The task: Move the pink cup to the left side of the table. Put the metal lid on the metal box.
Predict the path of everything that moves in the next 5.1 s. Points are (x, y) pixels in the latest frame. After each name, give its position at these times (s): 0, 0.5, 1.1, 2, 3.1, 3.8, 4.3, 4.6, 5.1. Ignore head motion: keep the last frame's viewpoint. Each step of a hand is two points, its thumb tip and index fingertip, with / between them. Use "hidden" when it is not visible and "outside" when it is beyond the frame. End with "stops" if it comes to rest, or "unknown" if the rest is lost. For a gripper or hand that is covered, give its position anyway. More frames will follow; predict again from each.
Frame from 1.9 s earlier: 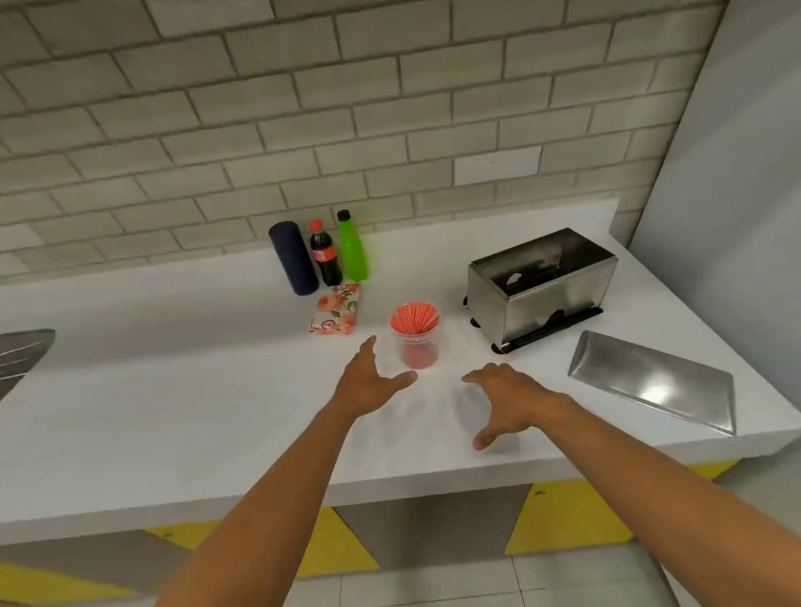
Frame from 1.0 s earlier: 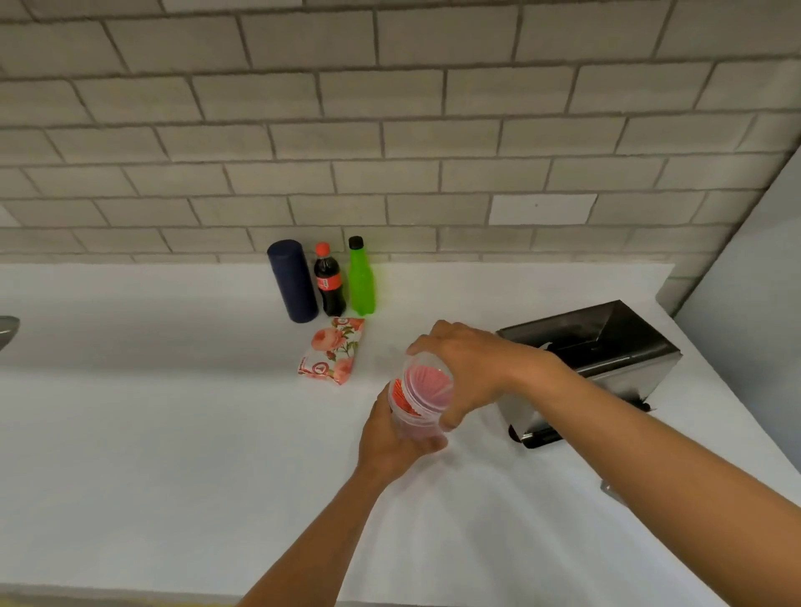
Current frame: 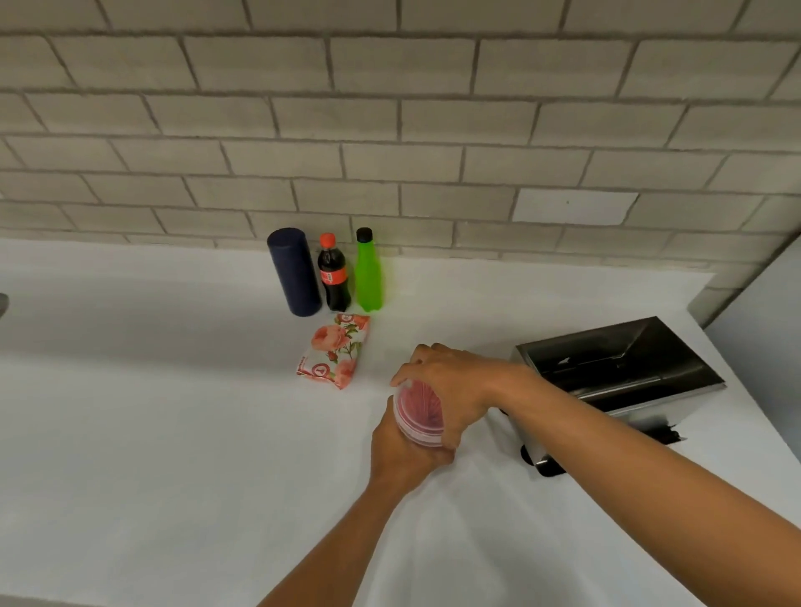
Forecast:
metal lid: (704, 593) (704, 593) (704, 593) (704, 593) (704, 593) (704, 593) (704, 593) outside outside
left hand: (464, 457)/(422, 398) (458, 454)/(421, 398) (460, 454)/(420, 397) (456, 452)/(414, 397) (454, 454)/(414, 404) (469, 520)/(424, 479) (659, 582)/(632, 529) (702, 562)/(658, 514) (739, 582)/(677, 501)
right hand: (448, 451)/(395, 382) (424, 451)/(403, 360) (428, 455)/(414, 368) (420, 451)/(401, 371) (436, 462)/(405, 365) (646, 543)/(613, 458) outside outside outside

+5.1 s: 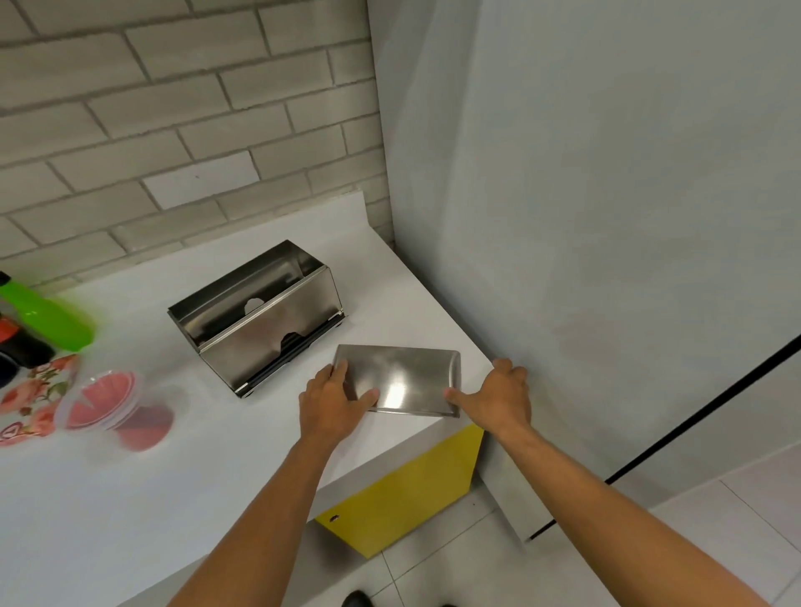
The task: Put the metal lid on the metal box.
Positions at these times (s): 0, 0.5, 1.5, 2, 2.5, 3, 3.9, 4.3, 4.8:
metal lid: (398, 379) (416, 390) (385, 343) (270, 304) (236, 291) (249, 286) stops
left hand: (376, 390)/(341, 362) (389, 410)/(363, 382) (339, 388)/(317, 364) (240, 367)/(189, 323) (222, 348)/(178, 323) (238, 338)/(199, 326) (239, 321)/(203, 320) stops
right hand: (444, 392)/(497, 367) (461, 384)/(498, 383) (444, 332)/(449, 311) (334, 277)/(343, 259) (298, 264)/(290, 259) (297, 256)/(305, 259) (295, 253)/(312, 259) (296, 255)/(314, 255) (299, 254)/(313, 263)

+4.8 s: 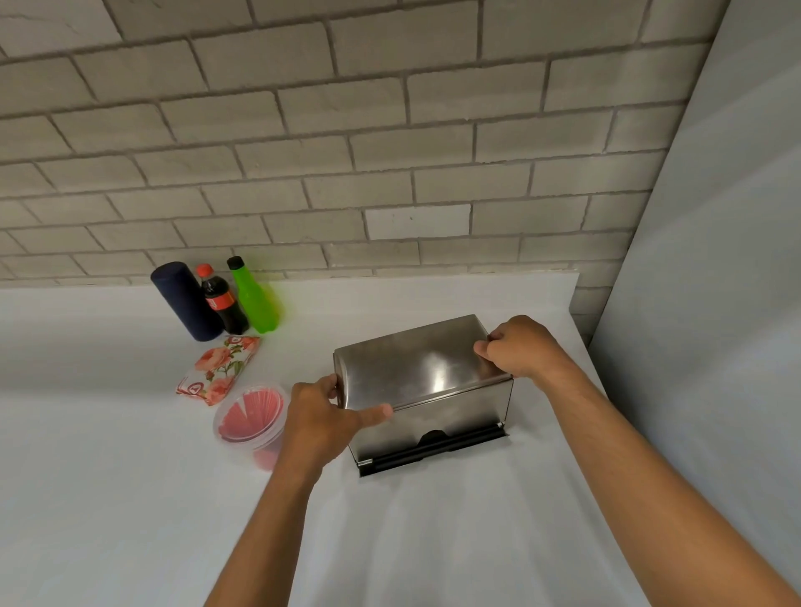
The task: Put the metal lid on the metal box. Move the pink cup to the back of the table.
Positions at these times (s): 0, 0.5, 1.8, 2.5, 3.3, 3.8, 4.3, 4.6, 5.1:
clear cup of pink straws: (257, 429) (257, 429) (257, 429) (261, 402) (290, 341) (305, 317) stops
clear plastic cup lid: (250, 414) (250, 414) (250, 414) (252, 388) (283, 326) (299, 302) stops
metal lid: (422, 363) (419, 365) (405, 365) stops
left hand: (393, 408)/(361, 391) (393, 406)/(364, 391) (209, 464)/(204, 408) (251, 427)/(247, 391) (284, 363)/(277, 334) (296, 332)/(293, 307) (298, 329)/(293, 304) (281, 368)/(280, 336) (283, 442)/(293, 399)
right hand: (483, 347)/(495, 366) (482, 349)/(503, 365) (205, 468)/(263, 379) (237, 433)/(272, 387) (275, 361)/(296, 336) (304, 338)/(317, 314) (307, 333)/(319, 310) (298, 357)/(321, 333) (272, 466)/(292, 434)

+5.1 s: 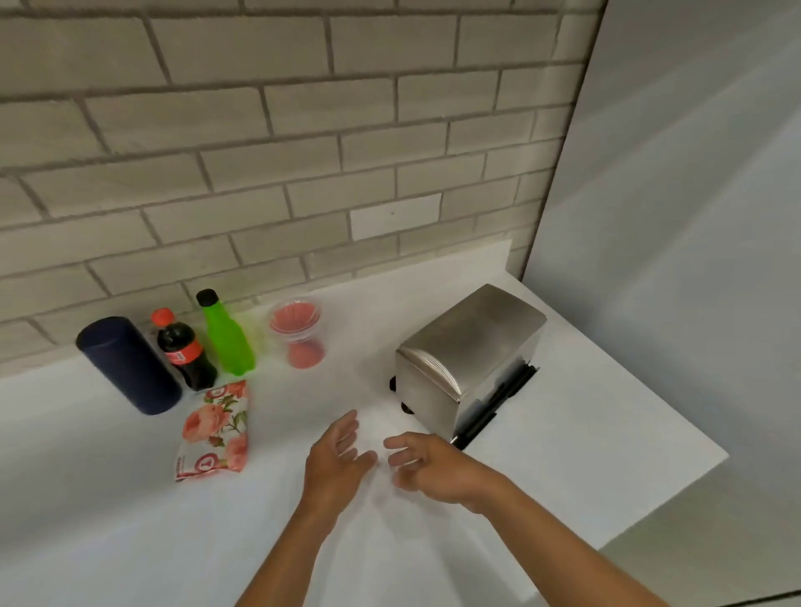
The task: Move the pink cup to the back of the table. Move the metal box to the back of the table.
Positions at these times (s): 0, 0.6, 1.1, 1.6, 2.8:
metal lid: (473, 337) (473, 337) (483, 334) (454, 315) (405, 275)
metal box: (468, 372) (468, 372) (478, 368) (454, 348) (409, 307)
left hand: (373, 457)/(356, 415) (499, 435)/(419, 404) (473, 407)/(429, 389) (439, 385)/(401, 362) (376, 330)/(353, 309)
right hand: (395, 477)/(386, 443) (560, 403)/(556, 383) (531, 359)/(528, 337) (497, 344)/(503, 335) (449, 305)/(454, 299)

